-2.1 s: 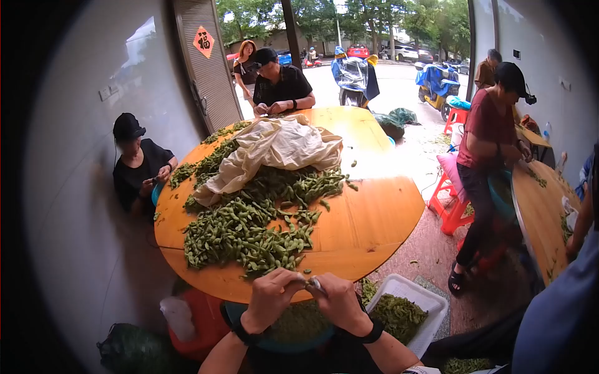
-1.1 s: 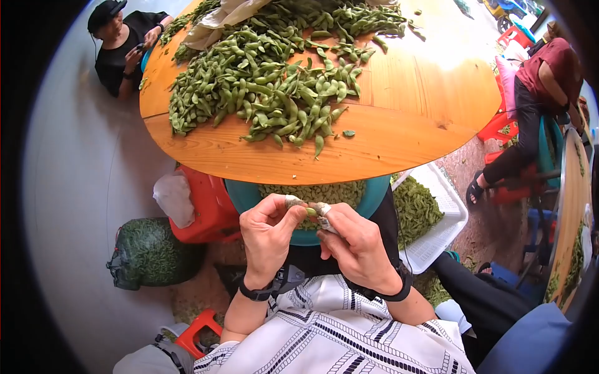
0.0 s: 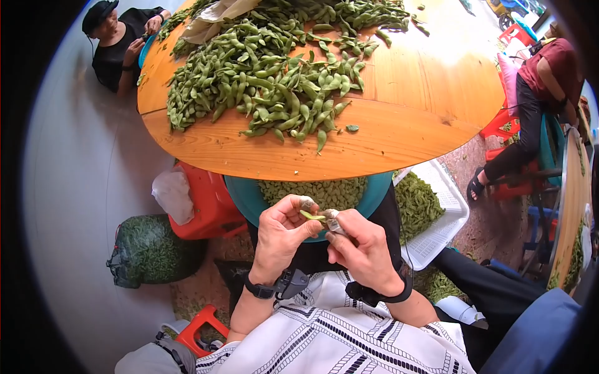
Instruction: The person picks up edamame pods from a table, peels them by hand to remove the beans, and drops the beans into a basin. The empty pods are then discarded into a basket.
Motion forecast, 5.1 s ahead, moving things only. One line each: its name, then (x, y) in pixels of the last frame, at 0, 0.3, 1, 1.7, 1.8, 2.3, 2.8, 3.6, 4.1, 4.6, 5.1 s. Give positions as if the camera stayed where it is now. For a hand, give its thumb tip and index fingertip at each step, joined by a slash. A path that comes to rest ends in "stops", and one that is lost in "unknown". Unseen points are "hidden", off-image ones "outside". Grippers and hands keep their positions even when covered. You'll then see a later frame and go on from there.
green edamame pod: (314, 216) (319, 212) (327, 212) hidden hidden hidden hidden hidden hidden hidden hidden
green edamame pod: (321, 140) (321, 140) (321, 140) (331, 166) (342, 199) (321, 207) (322, 218) (317, 215) (317, 218) (322, 206) hidden
small tape-wrapped peeling blade: (334, 225) (346, 222) (347, 220) (401, 203) (378, 203) (342, 223) (338, 228) (333, 234) (346, 223) (339, 211) (452, 201)
left hand: (322, 221)/(313, 209) (309, 210)/(308, 200) (324, 213)/(322, 200) (327, 170)/(322, 164) (326, 196)/(326, 186) (317, 200)/(311, 203) (316, 209)/(305, 209) (324, 215)/(312, 207) (309, 213)/(320, 206) (315, 202)/(315, 191) (302, 134)/(295, 114)
right hand: (333, 237)/(325, 225) (332, 229)/(330, 230) (337, 220)/(342, 217) (381, 204)/(379, 198) (356, 207)/(358, 199) (332, 233)/(330, 213) (341, 237)/(333, 223) (338, 235)/(331, 223) (329, 233)/(323, 230) (337, 216)/(337, 206) (447, 201)/(453, 194)

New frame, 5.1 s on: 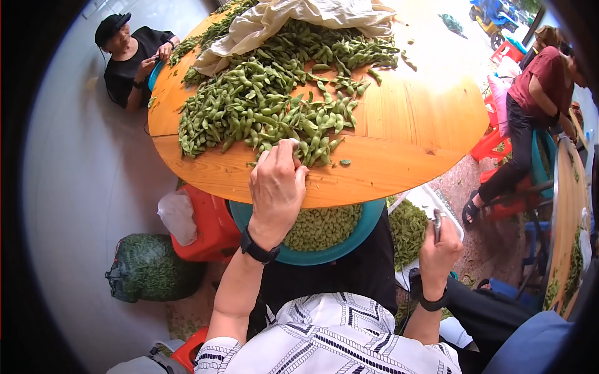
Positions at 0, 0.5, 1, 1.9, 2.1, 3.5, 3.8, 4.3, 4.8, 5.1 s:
green edamame pod: hidden (321, 166) (321, 166) (321, 166) (321, 166) (317, 227) (310, 249) (316, 241) (325, 240) (325, 240)
small tape-wrapped peeling blade: (437, 223) (388, 226) (337, 220) (447, 218) (465, 225) (332, 240) (326, 251) (334, 249) (355, 240) (350, 241)
left hand: (302, 167)/(296, 150) (302, 168)/(297, 162) (304, 198)/(307, 197) (307, 173)/(304, 162) (324, 167)/(315, 156) (313, 218)/(311, 219) (309, 230)/(316, 240) (317, 238)/(312, 228) (316, 238)/(316, 233) (326, 245)/(317, 239)
right hand: (432, 223)/(437, 216) (378, 229)/(382, 220) (319, 225)/(316, 221) (436, 215)/(436, 215) (456, 219)/(464, 216) (332, 250)/(321, 229) (323, 267)/(311, 249) (335, 259)/(327, 239) (334, 250)/(336, 247) (334, 246)/(334, 246)

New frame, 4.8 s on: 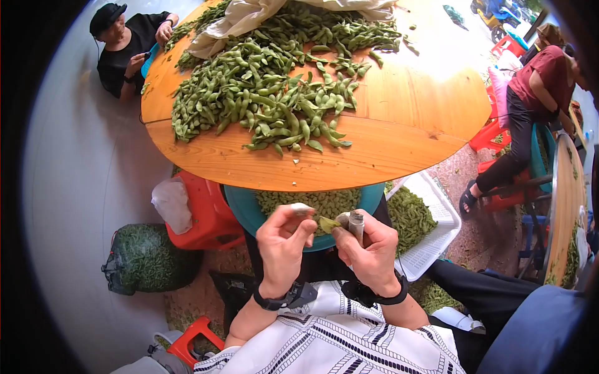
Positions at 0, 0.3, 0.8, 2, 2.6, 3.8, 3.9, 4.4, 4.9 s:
green edamame pod: hidden hidden hidden hidden hidden hidden hidden (319, 173) (311, 221)
small tape-wrapped peeling blade: (357, 225) (351, 226) (355, 229) (370, 226) (365, 238) (358, 223) (358, 223) (365, 219) (334, 232)
left hand: (316, 222)/(316, 218) (326, 230)/(317, 223) (323, 229)/(323, 219) (325, 219)/(329, 223) (335, 224)/(335, 226) (345, 192)/(354, 174) (314, 150)/(305, 134) (303, 174)/(299, 161) (303, 207)/(307, 210)
right hand: (334, 235)/(337, 232) (334, 231)/(334, 231) (330, 237)/(335, 233) (346, 229)/(342, 226) (343, 233)/(345, 226) (344, 224)/(339, 222) (343, 222)/(338, 221) (341, 216)/(340, 211) (327, 246)/(318, 227)

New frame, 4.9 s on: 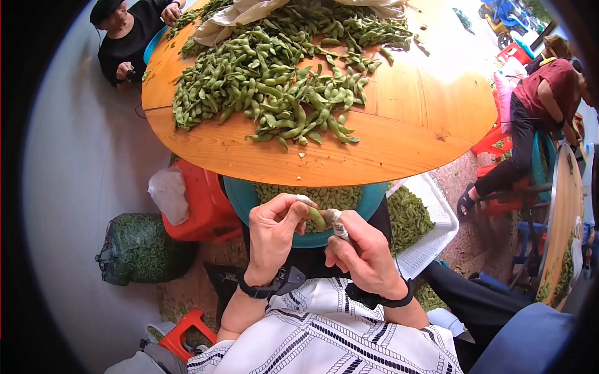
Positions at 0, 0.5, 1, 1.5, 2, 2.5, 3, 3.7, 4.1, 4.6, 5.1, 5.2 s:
green edamame pod: (316, 218) (318, 221) (305, 247) (310, 229) (317, 224) (316, 205) (315, 205) hidden hidden hidden hidden hidden
green edamame pod: (341, 137) (341, 137) (341, 137) (341, 137) (341, 137) (341, 137) (341, 137) (341, 137) (340, 133) (306, 216) (304, 207) (305, 206)
small tape-wrapped peeling blade: (340, 230) (332, 234) (321, 250) (329, 246) (334, 231) (334, 207) (340, 211) (415, 192) (354, 140) (337, 216) (329, 233) (324, 230)
left hand: (308, 203)/(312, 206) (316, 214)/(310, 212) (303, 221)/(312, 233) (322, 229)/(311, 220) (314, 223)/(313, 214) (308, 200)/(300, 194) (311, 201)/(315, 193) (311, 204)/(313, 194) (308, 214)/(309, 205) (297, 219)/(309, 208) (300, 206)/(302, 202) (302, 206)/(302, 202)
right hand: (331, 244)/(323, 225) (333, 243)/(322, 224) (321, 262)/(307, 255) (328, 249)/(319, 232) (330, 240)/(320, 231) (324, 207)/(325, 200) (321, 219)/(325, 218) (409, 196)/(413, 176) (353, 141)/(359, 143) (323, 223)/(317, 225) (320, 243)/(312, 215) (320, 241)/(313, 212)

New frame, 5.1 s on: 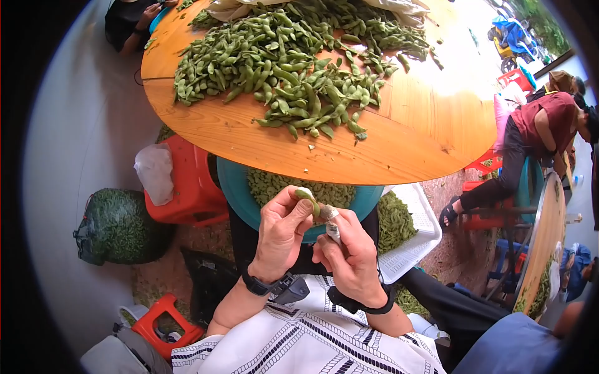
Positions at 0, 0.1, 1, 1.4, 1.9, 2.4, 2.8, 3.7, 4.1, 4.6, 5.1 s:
green edamame pod: (310, 201) (311, 201) (309, 222) (307, 208) (311, 213) (313, 212) (312, 208) (327, 211) (320, 220) (314, 211) (311, 210)
small tape-wrapped peeling blade: (333, 231) (328, 227) (320, 244) (324, 233) (324, 236) (327, 229) (326, 231) (338, 227) (330, 234) (328, 231) (325, 228)
left hand: (308, 200)/(309, 196) (310, 200)/(309, 196) (308, 210)/(315, 225) (301, 204)/(309, 207) (302, 207)/(307, 210) (311, 210)/(313, 215) (316, 213)/(310, 209) (322, 226)/(316, 218) (320, 230)/(310, 228) (328, 222)/(313, 212) (316, 216)/(318, 219)
right hand: (323, 240)/(318, 211) (322, 238)/(319, 208) (313, 258)/(305, 246) (317, 246)/(313, 232) (320, 246)/(314, 228) (324, 241)/(319, 216) (328, 242)/(320, 220) (330, 239)/(324, 220) (324, 249)/(316, 224) (333, 237)/(326, 213) (325, 240)/(322, 212)

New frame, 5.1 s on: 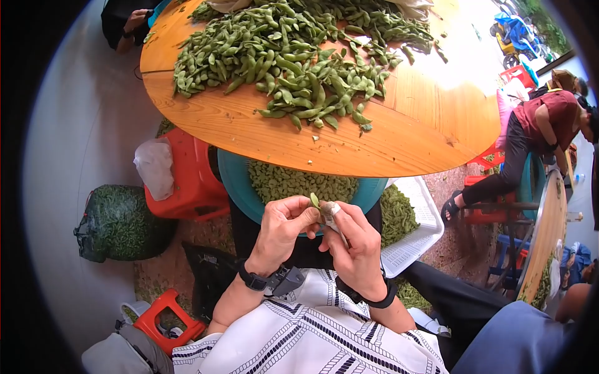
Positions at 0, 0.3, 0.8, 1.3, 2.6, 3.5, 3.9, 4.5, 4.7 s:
green edamame pod: (315, 203) (322, 206) (327, 213) (333, 203) (325, 221) (320, 234) (323, 211) (330, 207) (333, 204)
small tape-wrapped peeling blade: (330, 221) (348, 224) (350, 217) (352, 211) (336, 231) (335, 237) (333, 233) (354, 217) (354, 213)
left hand: (321, 209)/(323, 212) (314, 205)/(321, 205) (318, 207)/(329, 204) (319, 195)/(319, 184) (318, 209)/(316, 208) (318, 216)/(319, 216) (331, 217)/(323, 205) (326, 204)/(329, 195) (324, 200)/(325, 191)
right hand: (330, 233)/(326, 205) (330, 224)/(336, 211) (332, 235)/(334, 234) (341, 213)/(336, 214) (335, 242)/(328, 219) (329, 249)/(319, 237) (334, 235)/(330, 214) (339, 218)/(343, 206) (339, 218)/(341, 207)

